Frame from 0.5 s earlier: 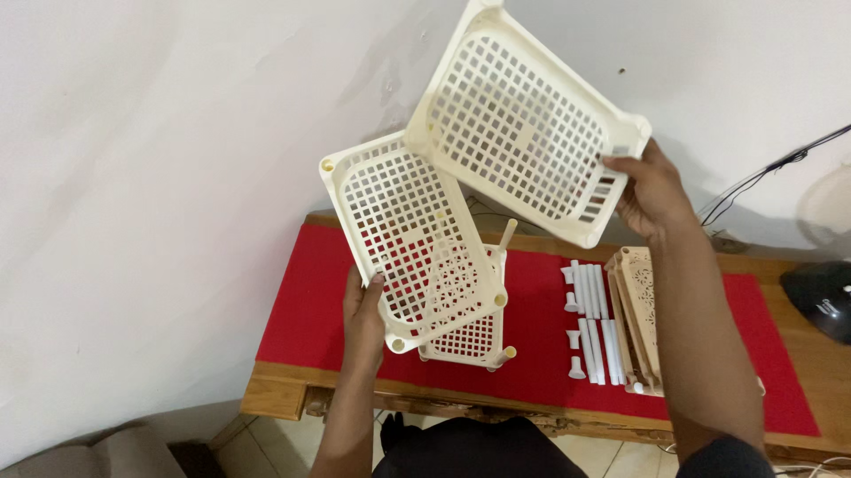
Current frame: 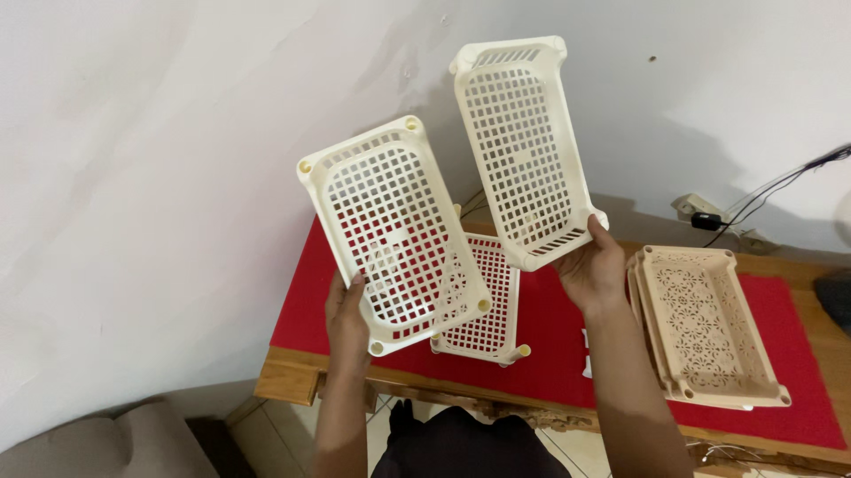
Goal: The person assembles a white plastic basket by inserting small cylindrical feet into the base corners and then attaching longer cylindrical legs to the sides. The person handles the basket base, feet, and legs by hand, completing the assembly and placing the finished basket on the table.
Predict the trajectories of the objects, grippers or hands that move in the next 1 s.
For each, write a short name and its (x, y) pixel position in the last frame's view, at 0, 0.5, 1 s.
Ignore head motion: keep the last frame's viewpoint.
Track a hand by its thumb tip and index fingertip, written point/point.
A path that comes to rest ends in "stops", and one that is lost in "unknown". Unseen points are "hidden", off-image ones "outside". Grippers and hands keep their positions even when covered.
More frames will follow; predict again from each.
cream plastic lattice basket tray: (392, 236) (254, 283) (238, 321)
cream plastic lattice basket tray: (524, 154) (408, 190) (336, 261)
left hand: (357, 277)/(351, 261) (242, 340)/(232, 323) (224, 376)/(218, 356)
right hand: (595, 218)/(565, 209) (436, 260)/(447, 249) (346, 304)/(368, 301)

